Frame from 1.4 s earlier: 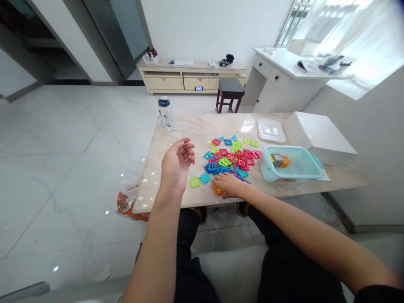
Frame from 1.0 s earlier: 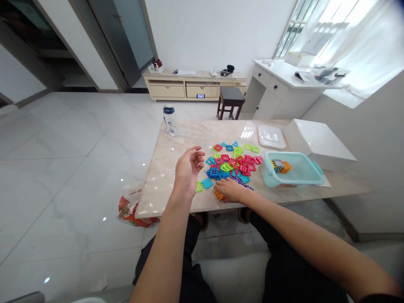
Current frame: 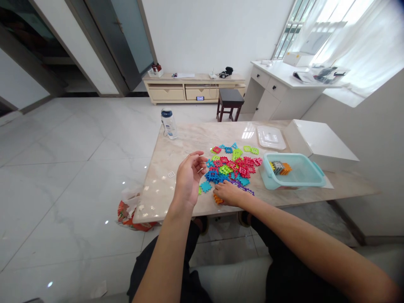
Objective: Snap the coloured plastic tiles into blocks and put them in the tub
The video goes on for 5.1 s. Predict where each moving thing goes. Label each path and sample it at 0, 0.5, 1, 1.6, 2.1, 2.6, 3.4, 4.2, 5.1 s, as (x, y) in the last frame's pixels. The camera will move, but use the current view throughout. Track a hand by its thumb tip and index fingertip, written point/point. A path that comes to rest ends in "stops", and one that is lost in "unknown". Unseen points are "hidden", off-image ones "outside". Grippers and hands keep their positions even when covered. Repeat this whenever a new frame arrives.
stack of orange tiles: (218, 198) (216, 198) (225, 176) (235, 176) (232, 175) (234, 177) (234, 181) (235, 181) (238, 183)
left hand: (201, 156)/(201, 154) (202, 155)/(200, 154) (201, 159)/(196, 155) (242, 164)/(244, 165) (246, 170)/(243, 176) (245, 172)/(243, 173) (249, 177)/(246, 179) (249, 178)/(247, 175) (252, 182)/(247, 179)
right hand: (219, 204)/(216, 195) (219, 202)/(215, 195) (223, 184)/(225, 179) (231, 180)/(226, 167) (227, 183)/(222, 167) (225, 185)/(223, 169) (227, 189)/(225, 172) (229, 189)/(225, 171) (231, 191)/(227, 173)

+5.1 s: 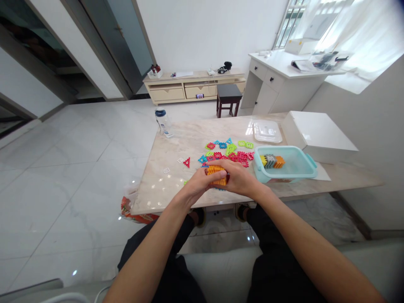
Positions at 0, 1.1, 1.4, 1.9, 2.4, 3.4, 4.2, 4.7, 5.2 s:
stack of orange tiles: (217, 176) (219, 167) (216, 165) (215, 168) (215, 179) (215, 169) (208, 160) (212, 160) (213, 160)
left hand: (228, 174)/(227, 172) (226, 172)/(224, 169) (227, 174)/(221, 168) (225, 173)/(220, 168) (215, 170)/(220, 170) (227, 179)/(219, 168) (213, 164)/(209, 159) (218, 164)/(215, 160) (217, 164)/(213, 160)
right hand: (211, 183)/(207, 166) (219, 170)/(213, 158) (222, 168)/(212, 158) (217, 168)/(209, 158) (208, 184)/(204, 168) (219, 171)/(210, 160) (215, 168)/(214, 149) (214, 165)/(212, 160) (215, 162)/(213, 160)

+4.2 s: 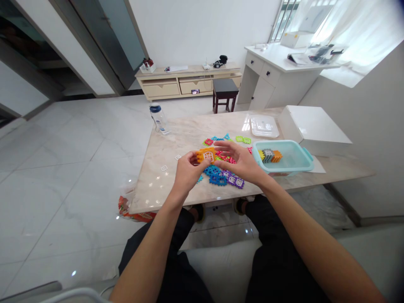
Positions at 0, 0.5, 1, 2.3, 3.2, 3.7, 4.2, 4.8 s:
stack of orange tiles: (206, 156) (210, 156) (212, 156) (212, 155) (288, 144) (277, 149) stops
left hand: (212, 160)/(208, 155) (217, 160)/(214, 156) (216, 160)/(211, 156) (216, 160)/(206, 154) (253, 148)/(243, 142) (257, 143)/(249, 139) stops
right hand: (214, 164)/(213, 144) (213, 160)/(211, 156) (215, 158)/(212, 156) (214, 158)/(211, 158) (288, 145)/(296, 145) (279, 146)/(281, 147) (276, 144)/(277, 145) (279, 145)/(275, 145)

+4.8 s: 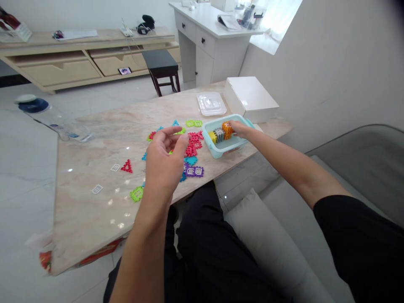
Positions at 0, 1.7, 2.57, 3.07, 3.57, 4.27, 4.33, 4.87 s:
red square tile: hidden hidden (181, 148) (158, 177) (155, 198) (156, 201) (156, 201) (156, 204)
left hand: (188, 136)/(183, 130) (125, 150)/(121, 146) (110, 164)/(112, 158) (155, 177)/(153, 173) (159, 196)/(158, 200) (164, 192)/(161, 192) (165, 195)/(162, 194) (155, 196)/(153, 195)
right hand: (227, 124)/(224, 125) (211, 122)/(210, 114) (180, 153)/(182, 151) (155, 185)/(158, 179) (183, 158)/(187, 160) (172, 154)/(161, 150) (170, 155)/(158, 151) (163, 161)/(159, 155)

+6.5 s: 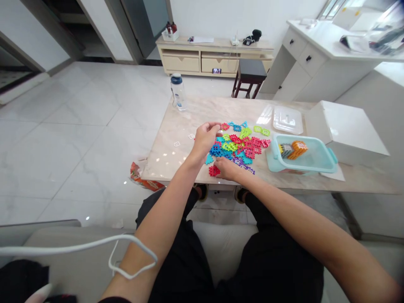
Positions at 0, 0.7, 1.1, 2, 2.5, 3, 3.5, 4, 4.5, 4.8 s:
left hand: (219, 127)/(222, 126) (208, 122)/(209, 119) (202, 120)/(202, 118) (206, 121)/(204, 119) (211, 123)/(209, 121) (209, 122)/(209, 121) (209, 121)/(209, 119) (206, 120)/(206, 119) (210, 123)/(211, 122) (216, 128)/(218, 127)
right hand: (216, 175)/(215, 171) (214, 179)/(214, 170) (212, 175)/(214, 170) (210, 175)/(211, 170) (210, 171)/(209, 169) (210, 175)/(211, 169) (226, 149)/(227, 148) (250, 148)/(250, 142) (248, 148)/(248, 142) (249, 143)/(250, 144)

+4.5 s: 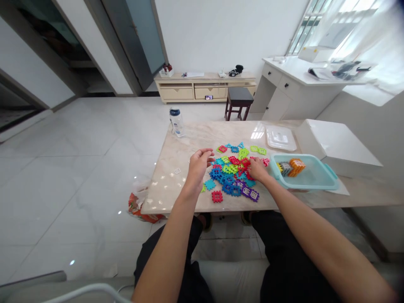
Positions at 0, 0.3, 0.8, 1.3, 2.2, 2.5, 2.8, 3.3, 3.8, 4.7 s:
red square tile: (217, 198) (217, 198) (217, 198) (217, 198) (217, 198) (217, 198) (217, 198) (216, 199) (218, 191) (234, 167)
red square tile: (217, 196) (217, 196) (217, 196) (217, 196) (217, 196) (217, 196) (217, 196) (215, 197) (216, 190) (229, 165)
red square tile: (246, 162) (249, 163) (229, 165) (226, 185) (218, 196) (217, 197) (216, 197) (215, 196) (216, 188) (228, 164)
left hand: (212, 154)/(213, 152) (218, 158)/(220, 156) (229, 163)/(226, 168) (217, 155)/(216, 154) (211, 155)/(211, 153) (209, 155)/(209, 152) (209, 154)/(209, 152) (209, 155)/(210, 152) (215, 157)/(213, 155) (226, 159)/(227, 164)
right hand: (250, 169)/(249, 163) (251, 165)/(251, 166) (229, 171)/(227, 158) (226, 192)/(225, 184) (222, 201)/(221, 192) (219, 203)/(218, 194) (220, 204)/(217, 194) (217, 201)/(215, 193) (219, 195)/(218, 189) (226, 174)/(224, 158)

